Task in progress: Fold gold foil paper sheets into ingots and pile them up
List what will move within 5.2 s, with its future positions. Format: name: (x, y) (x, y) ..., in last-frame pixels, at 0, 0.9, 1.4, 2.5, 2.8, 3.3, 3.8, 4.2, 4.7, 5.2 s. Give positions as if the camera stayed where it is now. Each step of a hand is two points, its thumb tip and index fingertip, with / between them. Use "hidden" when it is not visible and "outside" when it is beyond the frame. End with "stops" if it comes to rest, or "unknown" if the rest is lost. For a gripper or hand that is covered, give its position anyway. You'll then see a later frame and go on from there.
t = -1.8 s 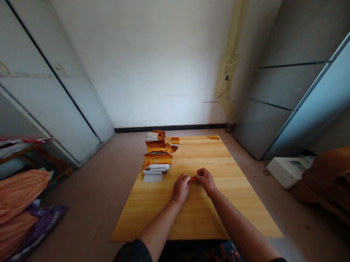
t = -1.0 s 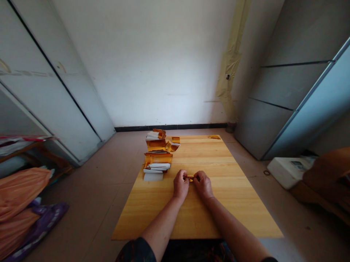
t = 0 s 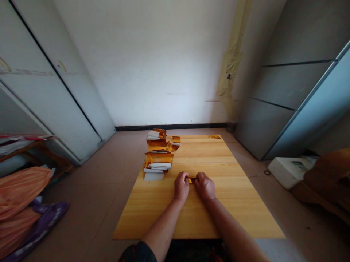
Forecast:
folded gold foil paper ingot: (191, 179) (191, 177) (191, 177) (196, 172) (196, 171) (213, 150) (215, 146) (216, 145) (208, 155) (198, 166)
left hand: (185, 179)/(189, 177) (185, 178)/(188, 176) (184, 178)/(187, 176) (189, 173)/(191, 173) (191, 172)/(193, 171) (186, 183)/(190, 179) (186, 185)/(191, 183) (187, 185)/(192, 183) (187, 184)/(191, 183) (195, 173)/(196, 165)
right hand: (198, 179)/(197, 180) (198, 178)/(196, 178) (199, 179)/(196, 178) (202, 174)/(199, 174) (202, 172)/(199, 174) (218, 151)/(218, 153) (219, 148)/(217, 148) (210, 152)/(212, 148) (206, 153)/(208, 153) (202, 169)/(200, 168)

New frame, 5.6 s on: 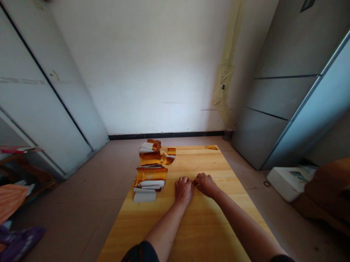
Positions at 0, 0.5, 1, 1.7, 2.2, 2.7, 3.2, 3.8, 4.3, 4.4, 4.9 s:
folded gold foil paper ingot: (195, 183) (191, 183) (189, 185) (187, 182) (188, 182) (188, 180) (190, 179) (212, 161) (213, 157) stops
left hand: (192, 185)/(193, 184) (188, 183)/(190, 183) (186, 188)/(192, 181) (188, 185)/(186, 175) (190, 186)/(187, 174) (190, 181)/(184, 174) (192, 180)/(185, 174) (180, 204)/(184, 194) (180, 207)/(185, 199) stops
right hand: (198, 184)/(195, 185) (193, 183)/(191, 186) (192, 182)/(191, 186) (193, 184)/(193, 187) (194, 181)/(195, 184) (197, 184)/(197, 183) (198, 182)/(199, 182) (218, 164)/(218, 165) (218, 161)/(217, 160) (213, 164)/(213, 162) (208, 160)/(210, 157)

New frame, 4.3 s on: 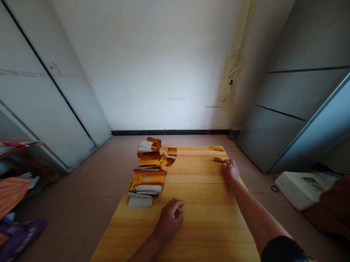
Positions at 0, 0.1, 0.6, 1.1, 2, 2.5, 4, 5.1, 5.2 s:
folded gold foil paper ingot: (218, 160) (218, 160) (218, 157) (218, 153) stops
gold foil sheet with white back: (149, 178) (149, 178) (149, 178) (149, 178) (149, 178) (149, 177) (190, 194) (191, 201) (192, 201)
left hand: (179, 215)/(185, 207) (179, 215)/(186, 207) (180, 215)/(186, 209) (179, 216)/(186, 210) (179, 216)/(187, 210) (160, 184)/(162, 180) (185, 201)/(184, 197) (192, 222)/(193, 206) (192, 218)/(193, 206)
right hand: (223, 164)/(222, 163) (218, 167)/(217, 165) (212, 162)/(214, 159) (211, 158)/(215, 155) (208, 166)/(211, 161) (204, 193)/(205, 183) (198, 184)/(201, 178) (196, 192)/(195, 184) (197, 201)/(195, 191)

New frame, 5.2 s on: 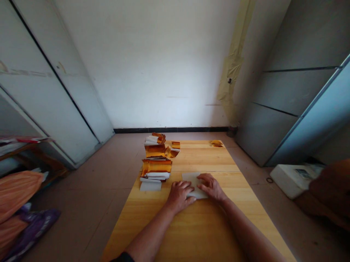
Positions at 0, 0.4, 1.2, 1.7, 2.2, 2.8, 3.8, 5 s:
left hand: (195, 199)/(196, 190) (190, 185)/(193, 184) (184, 188)/(187, 184) (183, 188)/(188, 187) (184, 189)/(186, 186) stops
right hand: (199, 186)/(197, 178) (201, 184)/(196, 182) (197, 182)/(198, 186) (198, 179)/(199, 182) (197, 180)/(199, 183) (198, 180)/(200, 180) (193, 188)/(201, 175) (209, 184)/(207, 175)

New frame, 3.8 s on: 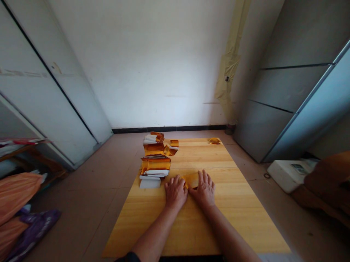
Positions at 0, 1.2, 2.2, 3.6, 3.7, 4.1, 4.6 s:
left hand: (184, 187)/(184, 185) (184, 188)/(184, 185) (179, 189)/(184, 183) (184, 178)/(185, 181) (184, 177)/(185, 178) (184, 176)/(185, 174) (183, 175)/(185, 175)
right hand: (192, 185)/(199, 172) (207, 180)/(205, 172) (196, 187)/(194, 186) (198, 180)/(196, 179) (198, 178)/(196, 178) (197, 176)/(197, 177) (197, 175)/(197, 176)

